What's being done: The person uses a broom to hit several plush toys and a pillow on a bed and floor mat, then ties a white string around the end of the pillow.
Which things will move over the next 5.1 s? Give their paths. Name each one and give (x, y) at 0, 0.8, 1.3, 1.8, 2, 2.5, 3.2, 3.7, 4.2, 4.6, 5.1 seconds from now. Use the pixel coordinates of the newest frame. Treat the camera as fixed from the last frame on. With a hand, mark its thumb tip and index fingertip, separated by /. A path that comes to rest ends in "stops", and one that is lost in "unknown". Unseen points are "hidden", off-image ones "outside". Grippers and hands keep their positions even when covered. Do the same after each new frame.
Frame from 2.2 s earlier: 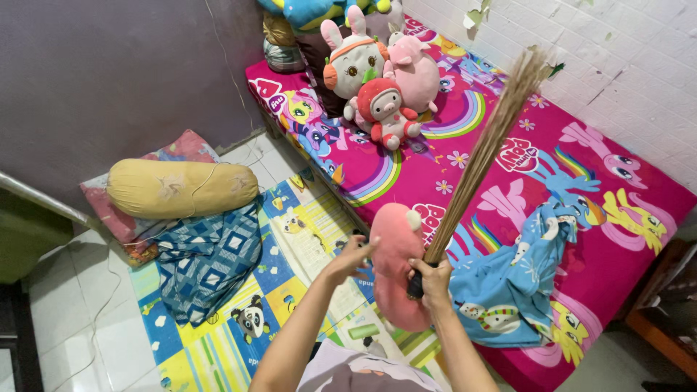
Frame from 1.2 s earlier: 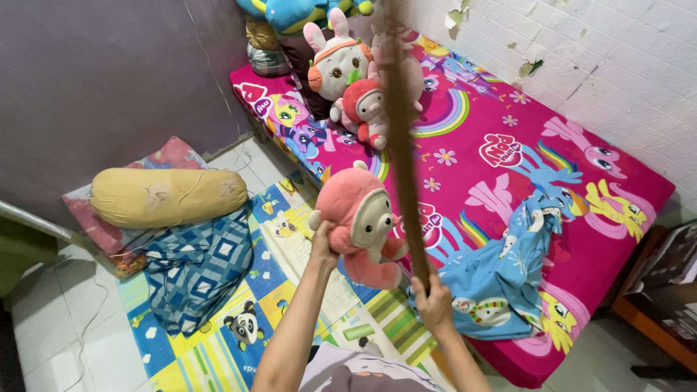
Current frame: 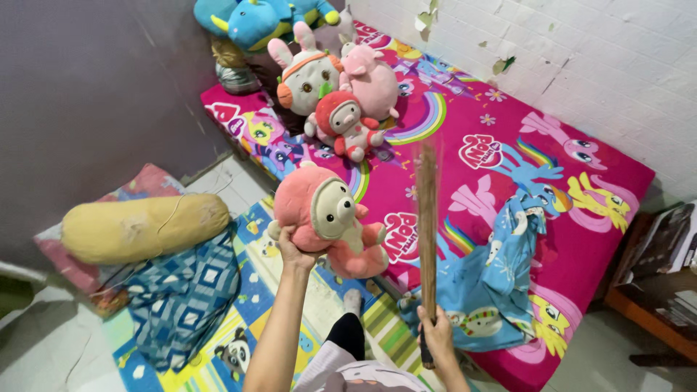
brown stick broom: (427, 253) (430, 154) (417, 109) (408, 138) (411, 139) (429, 136) (504, 159) (347, 259) (429, 221) (314, 268) (354, 225)
salmon-pink hooded plush bear: (329, 221) (377, 136) (384, 110) (388, 115) (391, 117) (384, 112) stops
left hand: (293, 225)/(306, 212) (353, 132)/(364, 128) (361, 103)/(368, 107) (390, 109)/(370, 97) (390, 120)/(379, 103) (363, 110)/(357, 98) (339, 162)/(327, 153) (315, 228)/(304, 226) (293, 261)/(282, 261) (281, 278)/(274, 278) (279, 271)/(276, 271)
right hand: (419, 307)/(422, 314) (413, 201)/(419, 200) (405, 152)/(411, 150) (401, 176)/(408, 174) (403, 175)/(410, 173) (413, 176)/(422, 174) (465, 205)/(485, 195) (394, 290)/(387, 265) (407, 267)/(419, 258) (371, 320)/(364, 290) (377, 273)/(381, 249)

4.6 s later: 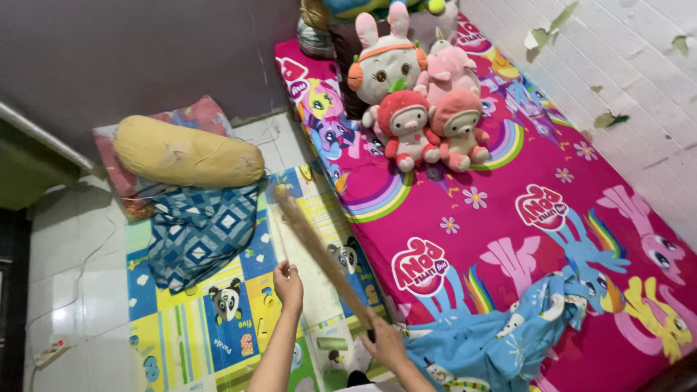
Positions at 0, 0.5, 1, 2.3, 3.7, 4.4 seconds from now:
brown stick broom: (327, 265) (382, 236) (331, 195) (299, 107) (336, 121) (284, 128)
left hand: (292, 263)/(286, 260) (293, 255)/(291, 253) (292, 226)/(291, 224) (245, 165)/(247, 166) (248, 157)/(249, 158) (170, 167)/(172, 166)
right hand: (364, 338)/(368, 306) (387, 294)/(399, 271) (364, 260)/(371, 235) (329, 163)/(330, 142) (349, 159)/(359, 141) (272, 177)/(287, 172)

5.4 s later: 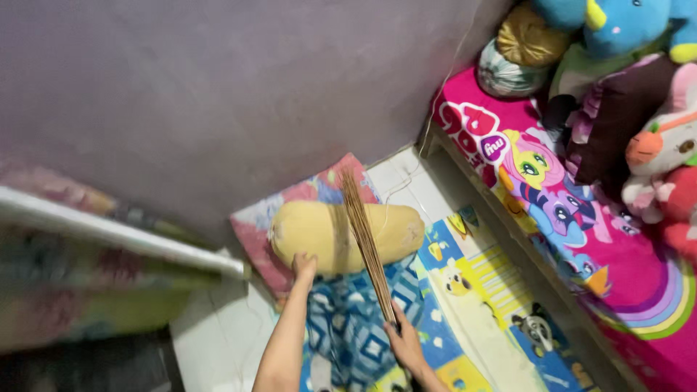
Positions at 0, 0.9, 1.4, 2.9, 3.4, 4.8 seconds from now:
brown stick broom: (370, 259) (368, 278) (373, 277) outside outside outside
yellow bolster pillow: (346, 235) (350, 237) (346, 237) outside outside (691, 301)
left hand: (317, 252)/(306, 249) (308, 237)/(281, 224) (312, 213)/(313, 208) (544, 324)/(545, 301) (627, 302)/(624, 288) (605, 305)/(608, 308)
right hand: (385, 327)/(393, 301) (359, 338)/(372, 319) (361, 329)/(376, 311) outside outside outside

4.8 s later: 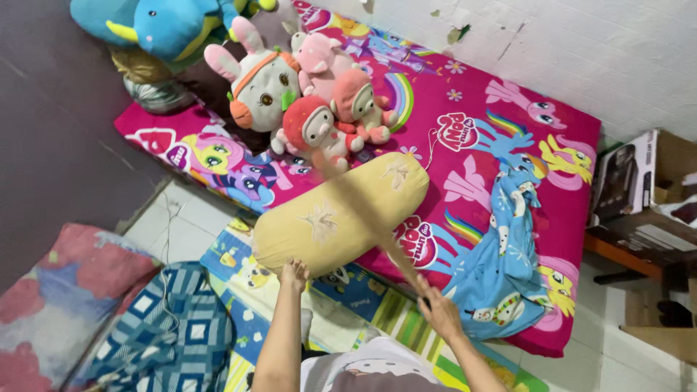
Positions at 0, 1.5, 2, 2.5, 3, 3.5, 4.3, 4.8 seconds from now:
brown stick broom: (372, 226) (366, 315) (368, 219) (458, 198) (445, 208) (389, 143) (400, 169) (404, 165)
yellow bolster pillow: (341, 216) (347, 215) (347, 215) (347, 215) (347, 215) (342, 226) (348, 230) (353, 218)
left hand: (290, 251)/(297, 251) (260, 315)/(262, 309) (281, 289)/(283, 284) (290, 273)/(294, 269) (289, 244)/(290, 242) (298, 220)/(287, 216) (288, 228)/(269, 239) (298, 210)/(293, 214)
right hand: (415, 304)/(415, 278) (416, 319)/(391, 309) (416, 302)/(418, 278) (445, 275)/(462, 257) (428, 275)/(445, 261) (367, 222)/(386, 209) (374, 215)/(384, 215) (385, 212)/(395, 211)

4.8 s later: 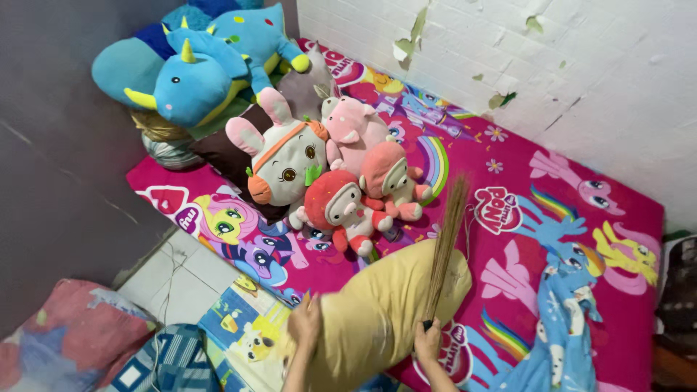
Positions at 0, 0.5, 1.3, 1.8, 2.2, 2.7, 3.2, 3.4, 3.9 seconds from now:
brown stick broom: (443, 256) (556, 210) (621, 198) (499, 260) (587, 189) (495, 267) (436, 297) (440, 285) (628, 210)
yellow bolster pillow: (379, 314) (463, 244) (443, 252) (454, 255) (448, 253) (450, 254) (452, 262) (453, 260) (452, 266)
left hand: (317, 296)/(311, 297) (436, 215)/(434, 238) (383, 252)/(373, 259) (410, 291)/(405, 278) (390, 294)/(383, 269) (385, 307)/(375, 278) (389, 311)/(368, 288) (388, 319)/(364, 294) (380, 316)/(355, 293)
right hand: (417, 311)/(428, 309) (507, 300)/(526, 295) (554, 326)/(587, 313) (504, 330)/(516, 298) (538, 316)/(565, 298) (510, 359)/(525, 331) (480, 384)/(474, 348) (478, 367)/(480, 331) (556, 333)/(594, 298)

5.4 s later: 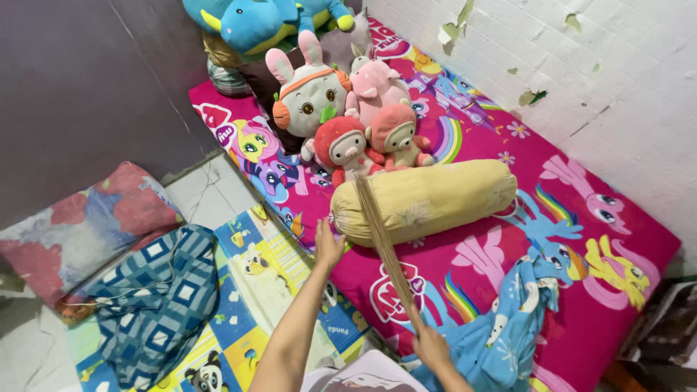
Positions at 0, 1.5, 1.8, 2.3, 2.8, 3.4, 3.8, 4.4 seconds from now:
brown stick broom: (389, 259) (487, 157) (487, 130) (493, 216) (463, 218) (488, 231) (522, 148) (390, 203)
yellow bolster pillow: (423, 201) (411, 194) (418, 199) (422, 210) (425, 215) stops
left hand: (344, 236)/(325, 217) (364, 199)/(349, 177) (364, 213)/(356, 195) (368, 231)/(360, 221) (373, 238)/(364, 227) (365, 233)/(346, 221) (348, 226)/(338, 219) (357, 220)/(342, 217)
right hand: (417, 348)/(409, 309) (441, 263)/(464, 249) (436, 248)/(457, 234) (490, 273)/(501, 252) (472, 280)/(481, 261) (473, 285)/(489, 264) (486, 255)/(513, 240) (423, 282)/(431, 256)

